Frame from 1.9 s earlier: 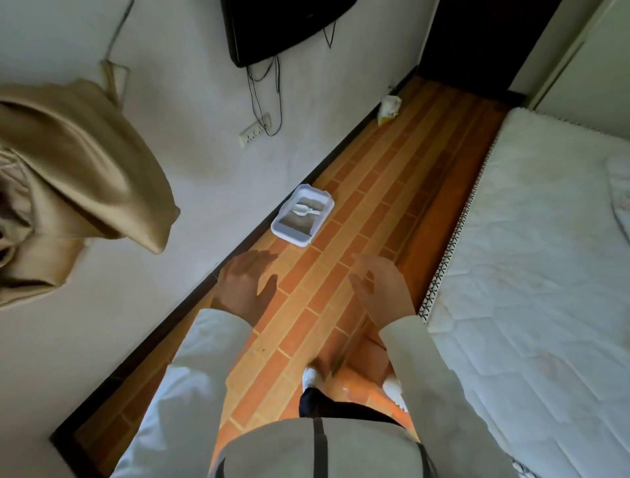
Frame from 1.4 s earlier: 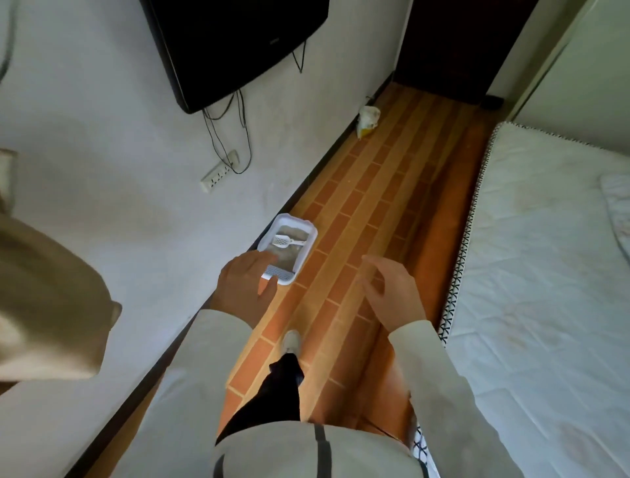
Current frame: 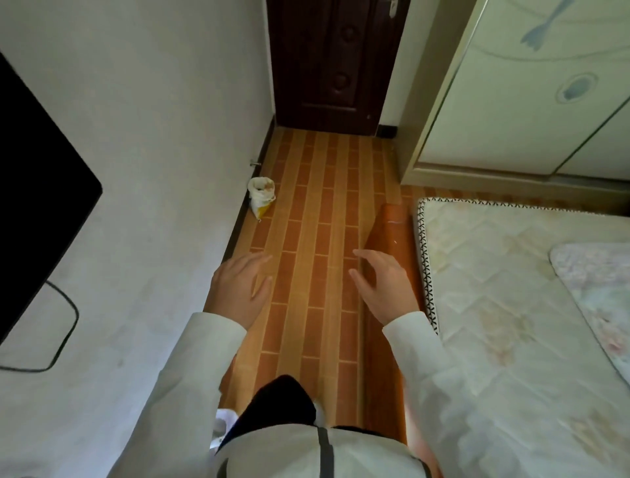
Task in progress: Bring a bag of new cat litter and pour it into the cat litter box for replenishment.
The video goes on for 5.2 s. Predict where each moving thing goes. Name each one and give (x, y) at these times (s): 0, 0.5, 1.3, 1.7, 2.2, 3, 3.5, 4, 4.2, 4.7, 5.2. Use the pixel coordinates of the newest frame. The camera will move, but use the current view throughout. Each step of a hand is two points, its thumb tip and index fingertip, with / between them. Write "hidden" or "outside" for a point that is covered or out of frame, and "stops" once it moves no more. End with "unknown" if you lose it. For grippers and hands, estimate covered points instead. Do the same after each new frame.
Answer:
pale yellow cat litter bag: (261, 196) (261, 196) (261, 196) (261, 196) (261, 196) (261, 196) (261, 196) (258, 192) (258, 182) (266, 136) (279, 119)
printed paper cup: hidden hidden (259, 186) (259, 186) (259, 186) (259, 186) (259, 186) (259, 186) (257, 176) (266, 123) (282, 100)
left hand: (266, 277)/(268, 258) (272, 146)/(270, 144) (247, 81)/(244, 85) (242, 56)/(237, 61) (237, 61)/(231, 69) (250, 118)/(245, 122) (257, 177)/(256, 184) (253, 190)/(257, 194) (254, 182)/(257, 182) (263, 128)/(268, 132) (289, 108)/(296, 103)
right hand: (353, 271)/(355, 252) (331, 148)/(333, 137) (290, 74)/(288, 70) (268, 45)/(264, 44) (254, 54)/(250, 54) (255, 95)/(253, 97) (259, 164)/(258, 164) (256, 175)/(259, 178) (256, 165)/(257, 168) (260, 111)/(262, 116) (263, 91)/(265, 96)

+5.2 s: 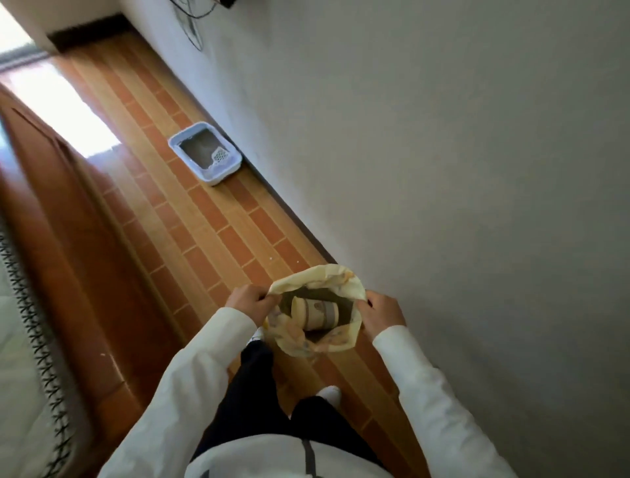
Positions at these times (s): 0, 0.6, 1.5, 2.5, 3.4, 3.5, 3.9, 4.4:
pale yellow cat litter bag: (315, 310) (164, 198) (65, 33) outside (158, 85) (162, 94) (168, 108) (167, 110)
printed paper cup: (315, 313) (144, 194) (46, 17) outside (148, 76) (154, 85) (159, 101) (164, 110)
left hand: (276, 294)/(271, 311) (98, 184)/(104, 200) outside/(11, 12) outside (138, 75)/(132, 79) (144, 83)/(140, 89) (150, 99)/(147, 107) (151, 104)/(147, 111)
right hand: (356, 296)/(354, 303) (189, 170)/(187, 177) outside/(76, 3) outside (167, 71)/(164, 74) (172, 81)/(169, 81) (174, 97)/(175, 98) (159, 112)/(174, 106)

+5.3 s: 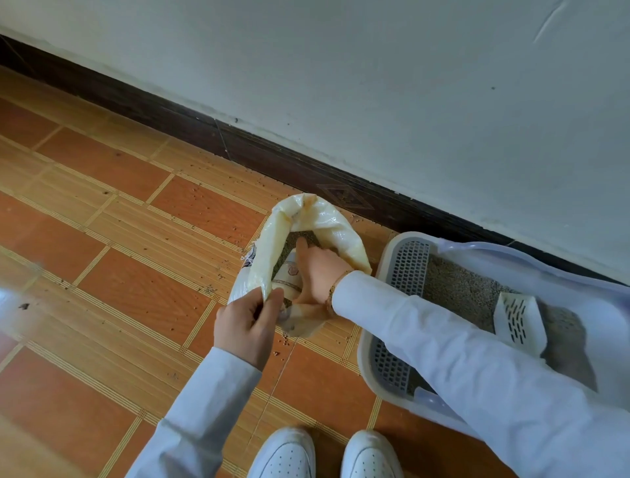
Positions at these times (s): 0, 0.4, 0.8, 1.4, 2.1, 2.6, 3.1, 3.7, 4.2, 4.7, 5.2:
pale yellow cat litter bag: (298, 264) (326, 268) (350, 265) (368, 275) (370, 275) (369, 275) (359, 273) (346, 264) (351, 264) (357, 269) (368, 274)
printed paper cup: (290, 276) (320, 273) (347, 268) (493, 301) (528, 305) (546, 288) (429, 235) (331, 268) (335, 282) (377, 272) (496, 288)
left hand: (282, 294)/(265, 326) (310, 298)/(296, 324) (326, 290)/(310, 320) (354, 306)/(334, 330) (353, 305)/(335, 326) (349, 303)/(332, 327) (345, 302)/(330, 325) (331, 289)/(316, 318) (336, 294)/(313, 320) (348, 297)/(326, 319) (355, 298)/(340, 322)
right hand: (291, 297)/(300, 254) (323, 275)/(343, 255) (358, 278)/(367, 240) (495, 325)/(507, 279) (525, 334)/(557, 279) (526, 318)/(579, 263) (421, 282)/(466, 198) (341, 281)/(330, 229) (338, 306)/(341, 266) (386, 298)/(396, 242) (509, 315)/(512, 287)

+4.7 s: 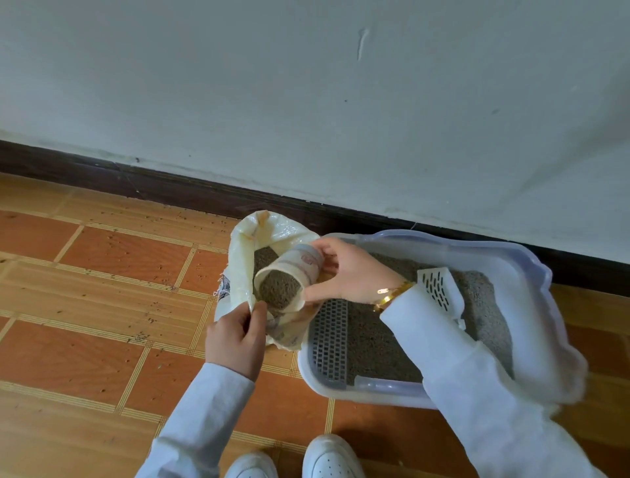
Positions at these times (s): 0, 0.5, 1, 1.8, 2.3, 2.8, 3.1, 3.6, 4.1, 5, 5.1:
pale yellow cat litter bag: (271, 278) (283, 280) (286, 282) (282, 281) (276, 278) (260, 273) (251, 274) (257, 276) (262, 277) (276, 280) (276, 281)
printed paper cup: (289, 277) (399, 266) (428, 298) (448, 251) (362, 226) (246, 269) (237, 271) (249, 289) (282, 258) (418, 279) (426, 276)
left hand: (263, 306)/(253, 333) (273, 306)/(266, 333) (275, 306)/(272, 331) (268, 305)/(263, 331) (255, 302)/(262, 331) (237, 301)/(236, 329) (226, 300)/(224, 329) (233, 306)/(227, 339) (245, 300)/(242, 328) (259, 299)/(261, 322) (259, 299)/(260, 321)
right hand: (299, 299)/(306, 245) (410, 287)/(413, 262) (433, 319)/(439, 272) (436, 281)/(471, 228) (360, 253)/(390, 198) (265, 288)/(246, 233) (253, 276)/(234, 231) (256, 315)/(257, 262) (293, 277)/(302, 224) (421, 305)/(428, 252) (425, 306)/(434, 246)

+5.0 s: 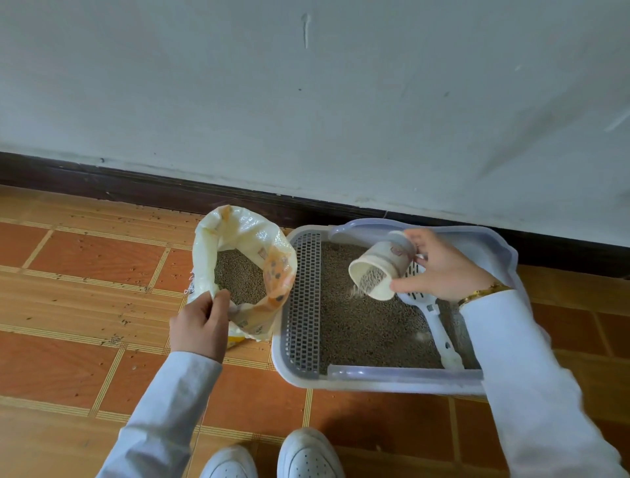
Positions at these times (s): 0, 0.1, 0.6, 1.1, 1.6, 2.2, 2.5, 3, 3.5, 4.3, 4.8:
pale yellow cat litter bag: (242, 273) (243, 273) (241, 273) (220, 271) (187, 276) (174, 268) (90, 232) hidden hidden hidden hidden
printed paper cup: (382, 264) (391, 261) (388, 220) (220, 264) (184, 278) (166, 275) (74, 238) hidden hidden hidden hidden
left hand: (224, 293)/(228, 315) (224, 292)/(228, 314) (221, 293)/(229, 315) (196, 298)/(199, 327) (143, 302)/(159, 328) (108, 286)/(123, 324) outside unknown
right hand: (388, 290)/(395, 238) (392, 292)/(401, 232) (378, 252)/(409, 191) (228, 293)/(226, 231) (194, 230)/(211, 222) (214, 225)/(218, 225) (177, 191)/(176, 187) unknown

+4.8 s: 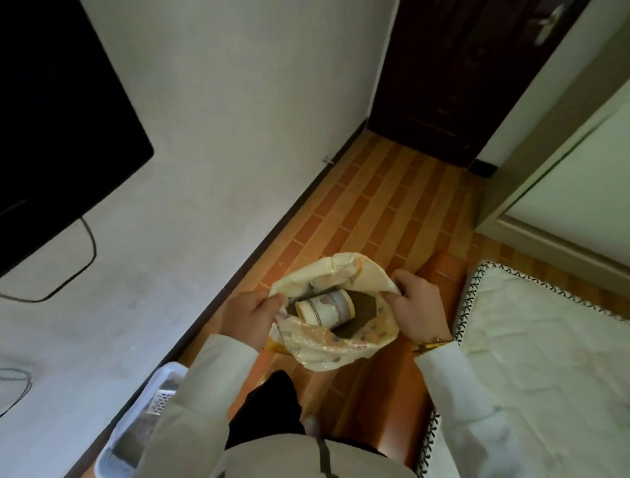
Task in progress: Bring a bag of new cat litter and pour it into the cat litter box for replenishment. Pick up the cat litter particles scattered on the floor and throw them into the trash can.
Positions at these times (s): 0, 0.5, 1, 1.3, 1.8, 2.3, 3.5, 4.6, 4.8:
pale yellow cat litter bag: (333, 311) (370, 187) (376, 102) (372, 82) (348, 96) (325, 164) (317, 188) (326, 170) (326, 170)
printed paper cup: (326, 310) (364, 189) (371, 106) (367, 87) (344, 101) (323, 166) stops
left hand: (281, 295)/(285, 313) (336, 177)/(333, 190) (351, 97)/(351, 104) (344, 89)/(349, 93) (331, 106)/(336, 114) (314, 172)/(317, 178) (308, 190)/(304, 197) (339, 61)/(327, 69) (352, 55)/(338, 63)
right hand: (384, 290)/(387, 296) (404, 179)/(406, 181) (396, 105)/(398, 105) (384, 82)/(385, 82) (353, 94)/(353, 96) (329, 159)/(329, 160) (318, 184)/(317, 183) (350, 48)/(339, 45) (358, 45)/(345, 42)

